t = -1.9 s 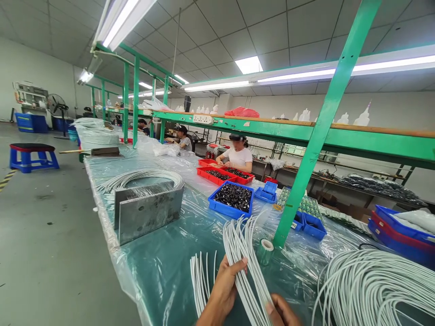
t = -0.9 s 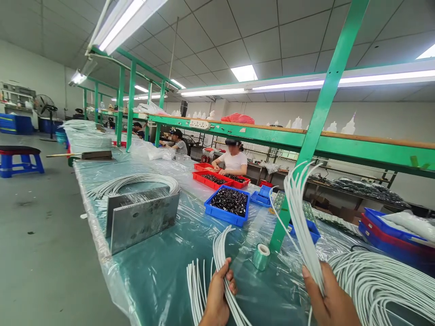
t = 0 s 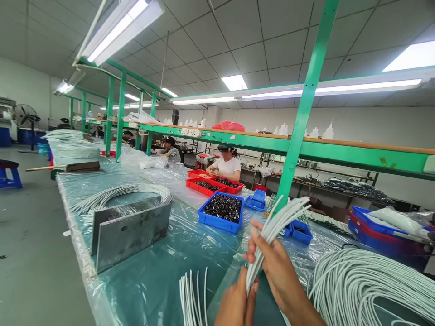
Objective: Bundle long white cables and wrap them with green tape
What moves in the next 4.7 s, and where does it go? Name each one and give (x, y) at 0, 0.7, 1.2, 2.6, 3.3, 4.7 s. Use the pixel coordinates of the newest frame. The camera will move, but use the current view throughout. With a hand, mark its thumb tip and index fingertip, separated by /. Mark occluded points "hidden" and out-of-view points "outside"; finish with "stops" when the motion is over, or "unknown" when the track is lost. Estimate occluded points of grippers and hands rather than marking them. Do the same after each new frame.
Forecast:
bundle of long white cables: (264, 246) (236, 253) (229, 261) (236, 255) (237, 252) (254, 259)
left hand: (260, 282)/(257, 262) (254, 244)/(265, 255) (251, 253)/(255, 253) (253, 252)/(251, 254) (249, 245)/(247, 244) (249, 244)/(244, 261)
right hand: (252, 230)/(250, 228) (216, 296)/(214, 289) (275, 232)/(263, 236) (277, 218)/(264, 221) (268, 227)/(266, 248) (281, 217)/(272, 241)

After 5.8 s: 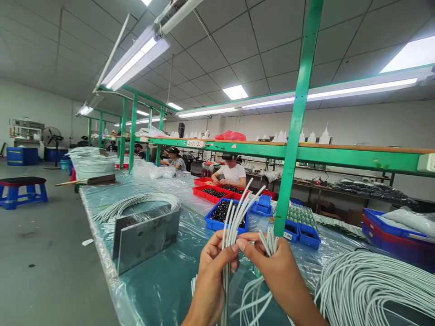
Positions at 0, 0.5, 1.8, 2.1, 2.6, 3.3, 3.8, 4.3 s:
bundle of long white cables: (245, 258) (254, 262) (267, 263) (267, 262) (269, 264) (268, 266) (266, 261) (263, 239)
left hand: (240, 242)/(237, 240) (236, 241)/(232, 244) (241, 244)/(240, 245) (243, 245)/(243, 253) (241, 247)/(241, 249) (249, 240)/(249, 241) (247, 240)/(250, 238) (276, 250)/(278, 224)
right hand: (239, 239)/(238, 247) (274, 220)/(267, 233) (281, 214)/(273, 225) (276, 214)/(269, 223) (290, 212)/(283, 229) (257, 220)/(256, 223) (271, 216)/(264, 228) (260, 202)/(257, 225)

